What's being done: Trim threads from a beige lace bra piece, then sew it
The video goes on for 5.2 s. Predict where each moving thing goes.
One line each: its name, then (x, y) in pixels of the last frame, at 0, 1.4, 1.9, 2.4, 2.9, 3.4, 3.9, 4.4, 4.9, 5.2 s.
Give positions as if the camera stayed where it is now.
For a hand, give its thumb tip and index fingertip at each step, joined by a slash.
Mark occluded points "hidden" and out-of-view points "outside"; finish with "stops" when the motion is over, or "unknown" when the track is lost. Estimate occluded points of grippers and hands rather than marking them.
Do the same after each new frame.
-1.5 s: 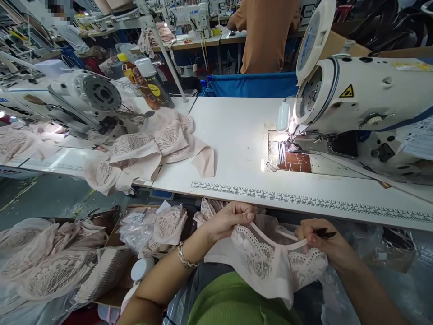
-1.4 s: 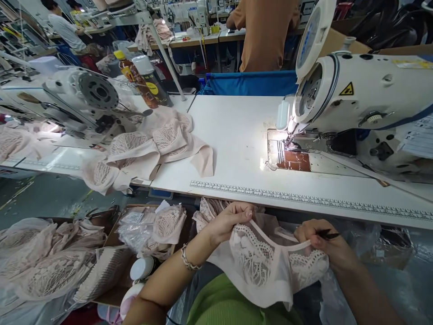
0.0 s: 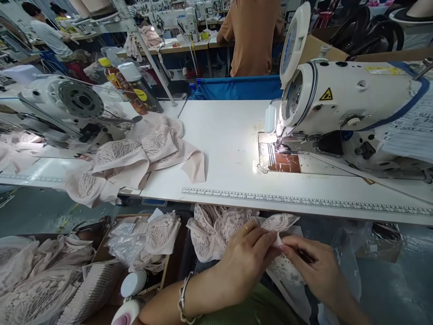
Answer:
beige lace bra piece: (288, 262) (275, 240) (287, 272) (286, 255) (290, 255) (293, 252) (300, 253) (301, 254) (300, 251) (297, 251)
black thread snips: (304, 255) (332, 240) (300, 251) (320, 242) (326, 240) (321, 236) (332, 240) (334, 237) (347, 233) (327, 233)
left hand: (281, 246)/(282, 235) (251, 222)/(246, 224) (290, 260)/(280, 259) (285, 245)/(273, 252) (288, 241)/(267, 246) (287, 239)/(268, 246) (296, 245)/(288, 236) (309, 237)/(295, 244) (306, 231)/(290, 239) (304, 232)/(294, 237)
right hand: (281, 243)/(280, 254) (309, 229)/(310, 238) (283, 247)/(289, 257) (299, 240)/(299, 248) (302, 232)/(313, 245) (300, 231)/(304, 242) (304, 230)/(308, 242) (307, 229)/(307, 241) (316, 220)/(317, 226) (304, 223)/(306, 235)

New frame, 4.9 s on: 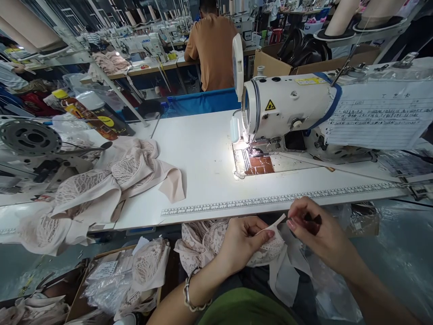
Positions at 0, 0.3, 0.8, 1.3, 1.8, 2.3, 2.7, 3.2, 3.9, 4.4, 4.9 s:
beige lace bra piece: (276, 251) (275, 251) (274, 251) (272, 252) (273, 252) (271, 249) (273, 250) (269, 243) (260, 236) (256, 236) (274, 246)
black thread snips: (310, 224) (297, 228) (297, 231) (290, 231) (285, 229) (292, 219) (296, 227) (354, 236) (329, 224) (319, 219) (345, 227)
left hand: (278, 230)/(269, 240) (277, 231)/(272, 238) (277, 229)/(274, 237) (278, 227)/(275, 234) (273, 231)/(273, 236) (275, 225)/(270, 229) (268, 233)/(263, 233) (232, 233)/(229, 234) (226, 226)/(223, 227) (229, 230)/(221, 227) (246, 240)/(245, 230)
right hand: (284, 218)/(287, 223) (276, 222)/(281, 233) (281, 221)/(283, 233) (278, 222)/(275, 233) (273, 223)/(273, 229) (280, 217)/(281, 230) (277, 219)/(281, 230) (318, 224)/(314, 229) (299, 216)/(298, 218) (298, 217)/(298, 219) (305, 231)/(312, 241)

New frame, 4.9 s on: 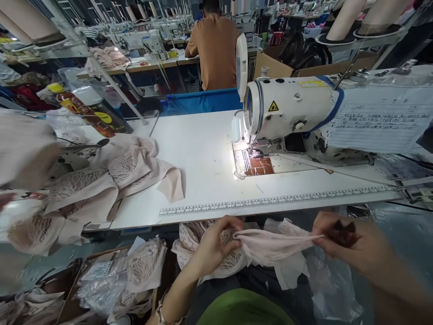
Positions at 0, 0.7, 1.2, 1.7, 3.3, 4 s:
beige lace bra piece: (274, 247) (281, 258) (281, 255) (279, 255) (230, 255) (215, 260)
black thread snips: (345, 229) (298, 234) (290, 233) (291, 231) (268, 235) hidden
left hand: (246, 241)/(245, 231) (284, 236)/(281, 242) (284, 234)/(281, 237) (281, 232)/(280, 238) (202, 256)/(200, 259) (191, 220)/(195, 225)
right hand: (306, 233)/(312, 243) (281, 228)/(286, 240) (280, 230)/(279, 237) (282, 222)/(280, 228) (262, 235)/(260, 237) (253, 209)/(230, 196)

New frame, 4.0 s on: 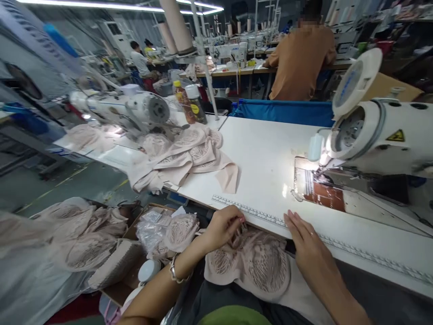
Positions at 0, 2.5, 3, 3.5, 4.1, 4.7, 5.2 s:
beige lace bra piece: (254, 266) hidden (289, 206) (280, 231) (298, 219) (326, 219) (320, 222)
black thread snips: hidden hidden hidden (294, 228) (308, 225) (331, 191) (326, 196)

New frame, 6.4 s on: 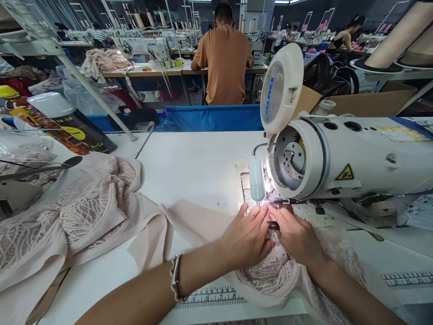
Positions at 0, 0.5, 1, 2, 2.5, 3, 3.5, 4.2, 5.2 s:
beige lace bra piece: (281, 266) (281, 266) (281, 262) (275, 247) (278, 243) (279, 240) (279, 237) (277, 234) (277, 226)
black thread snips: (273, 225) (274, 225) (279, 219) (285, 226) (298, 234) (287, 228) (289, 226) (291, 222) (292, 220)
left hand: (275, 241)/(271, 214) (275, 239)/(268, 209) (273, 237)/(269, 218) (268, 230)/(257, 225) (268, 231)/(266, 230) (272, 234)/(264, 229) (273, 236)/(262, 220) (271, 231)/(262, 217) (272, 229)/(264, 215)
right hand: (282, 218)/(268, 209) (285, 218)/(269, 206) (284, 216)/(274, 211) (288, 223)/(281, 222) (295, 228)/(286, 224) (289, 225)/(269, 205) (287, 221)/(268, 210) (294, 213)/(271, 208) (304, 219)/(275, 206)

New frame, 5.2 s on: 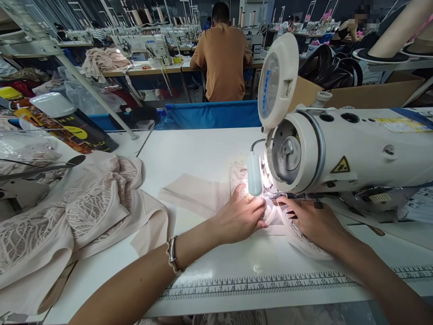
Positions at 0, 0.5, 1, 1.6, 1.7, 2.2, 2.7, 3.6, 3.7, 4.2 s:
beige lace bra piece: (276, 221) (276, 217) (275, 220) (277, 221) (277, 222) (282, 230) (277, 230) (275, 232) (274, 232) (262, 234)
black thread snips: (291, 215) (291, 216) (292, 215) (292, 215) (292, 208) (293, 208) (288, 218) (288, 216) (291, 217) (290, 224)
left hand: (271, 224)/(263, 210) (272, 227)/(259, 208) (253, 210)/(260, 210) (244, 200)/(252, 209) (246, 200)/(251, 209) (265, 223)/(267, 204) (256, 216)/(265, 204) (264, 218)/(272, 218) (270, 223)/(269, 225) (268, 219)/(267, 218)
right hand: (303, 214)/(275, 201) (299, 213)/(269, 203) (297, 214)/(271, 201) (292, 214)/(280, 209) (284, 207)/(284, 208) (287, 203)/(284, 204) (295, 214)/(270, 204) (296, 214)/(269, 204) (296, 214)/(273, 206) (301, 213)/(275, 212)

